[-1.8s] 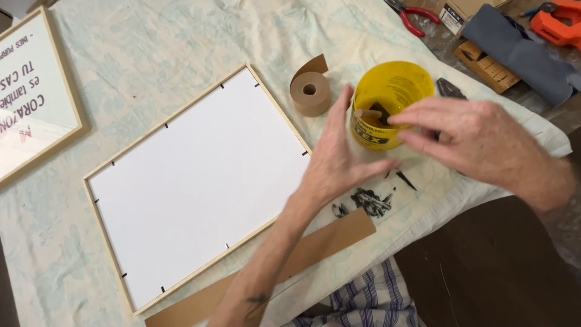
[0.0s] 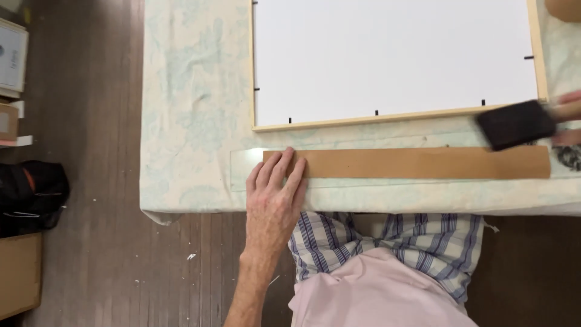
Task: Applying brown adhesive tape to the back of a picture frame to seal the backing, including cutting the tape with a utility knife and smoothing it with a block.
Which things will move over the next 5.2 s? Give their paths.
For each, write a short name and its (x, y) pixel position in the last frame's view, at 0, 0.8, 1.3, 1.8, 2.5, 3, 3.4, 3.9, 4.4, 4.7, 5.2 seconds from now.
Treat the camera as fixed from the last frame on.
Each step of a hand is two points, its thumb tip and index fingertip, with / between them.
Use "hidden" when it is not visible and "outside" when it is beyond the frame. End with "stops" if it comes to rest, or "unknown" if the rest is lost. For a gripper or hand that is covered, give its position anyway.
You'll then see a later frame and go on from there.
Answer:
black foam brush with wooden handle: hidden (357, 156) (383, 157) (531, 150) (367, 158) outside (579, 142) (361, 144) (247, 165) (213, 162) (237, 161)
strip of brown paper tape: (407, 163) (395, 156) (395, 157) (416, 157) (402, 154) (409, 156) (400, 159) (380, 163) (348, 169) stops
left hand: (303, 179)/(305, 159) (300, 173)/(291, 160) (302, 173)/(293, 161) (307, 177)/(295, 159) (304, 172)/(294, 161) (307, 175)/(294, 162) (307, 175)/(293, 159) (421, 211)/(389, 171) (415, 206)/(371, 170) (413, 206)/(374, 180) (410, 207)/(368, 174)

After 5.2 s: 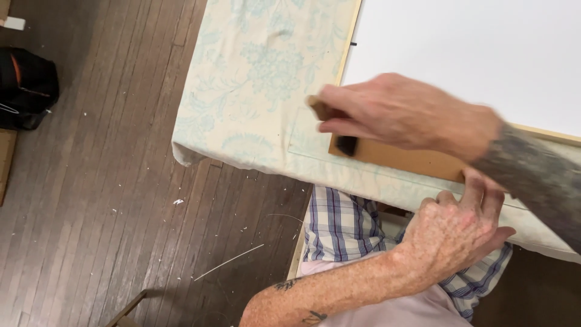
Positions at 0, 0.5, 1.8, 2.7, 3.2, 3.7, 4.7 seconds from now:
black foam brush with wooden handle: (332, 125) (364, 140) outside hidden hidden hidden outside
strip of brown paper tape: (454, 168) (453, 170) (490, 169) (573, 180) (537, 149) (563, 119) (510, 119)
left hand: (517, 233)/(477, 183) (513, 229)/(479, 179) (483, 185)/(483, 158) (462, 172)/(434, 104) (383, 155)/(395, 104) (367, 108)/(376, 58) (370, 84)/(372, 48)
right hand: (330, 132)/(334, 120) (367, 147)/(364, 132) outside unknown

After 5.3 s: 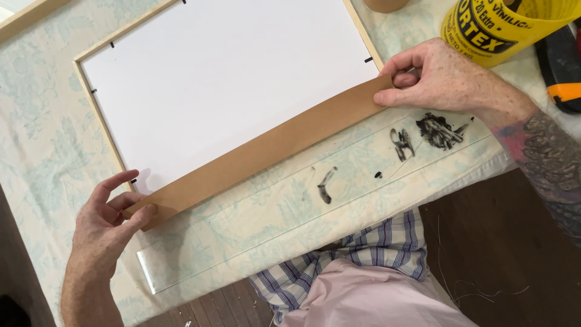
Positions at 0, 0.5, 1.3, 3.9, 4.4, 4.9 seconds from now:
strip of brown paper tape: (268, 150) (266, 150) (273, 147) (240, 161) (244, 159) (268, 147)
left hand: (150, 207)/(139, 175) (150, 206)/(140, 173) (150, 204)/(138, 173) (146, 218)/(126, 179) (161, 212)/(112, 181) (179, 213)/(180, 198)
right hand: (376, 100)/(385, 96) (377, 99)/(383, 94) (406, 94)/(406, 63) unknown

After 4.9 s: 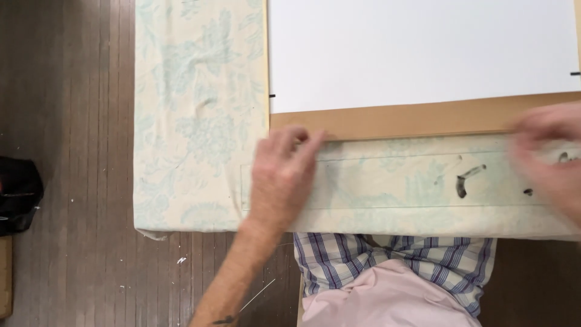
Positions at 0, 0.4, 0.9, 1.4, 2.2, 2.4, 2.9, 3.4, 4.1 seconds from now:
left hand: (306, 147)/(323, 132) (332, 147)/(347, 133) (327, 153)/(317, 134) (283, 199)/(269, 199) (394, 286)/(397, 259) (362, 197)/(343, 160) (353, 178)/(325, 141) (326, 170)/(306, 142) (312, 167)/(291, 139)
right hand: (510, 137)/(508, 126) (392, 161)/(380, 150) (461, 162)/(465, 143) outside (520, 282)/(508, 274) (571, 187)/outside outside (577, 138)/outside (433, 138)/(436, 126)

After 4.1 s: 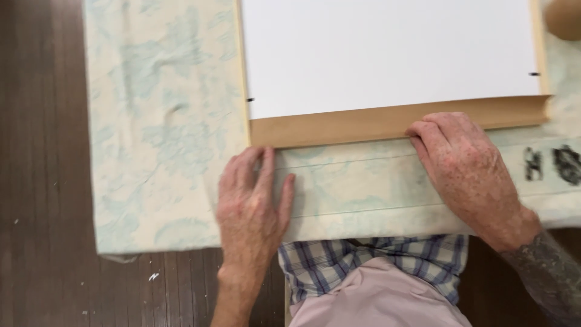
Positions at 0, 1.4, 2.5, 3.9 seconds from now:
left hand: (292, 176)/(269, 148) (259, 156)/(260, 139) (260, 161)/(251, 156) (247, 157)/(247, 154)
right hand: (410, 142)/(413, 130) (317, 150)/(317, 141) (527, 146)/(530, 130) (303, 152)/(283, 144)

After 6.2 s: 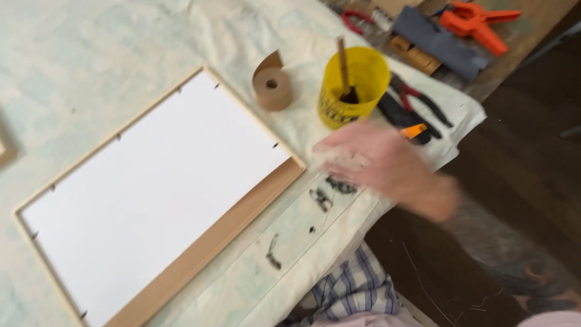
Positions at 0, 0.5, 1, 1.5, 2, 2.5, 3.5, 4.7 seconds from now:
striped wooden block: (415, 55) (413, 51) (218, 238) (163, 287) outside (213, 240) (249, 228) outside
right hand: (322, 175)/(317, 148) (412, 66)/(419, 43) (256, 241)/(218, 229) (205, 279)/(167, 281) outside (242, 239)/(212, 238) (277, 225)/(246, 226) outside

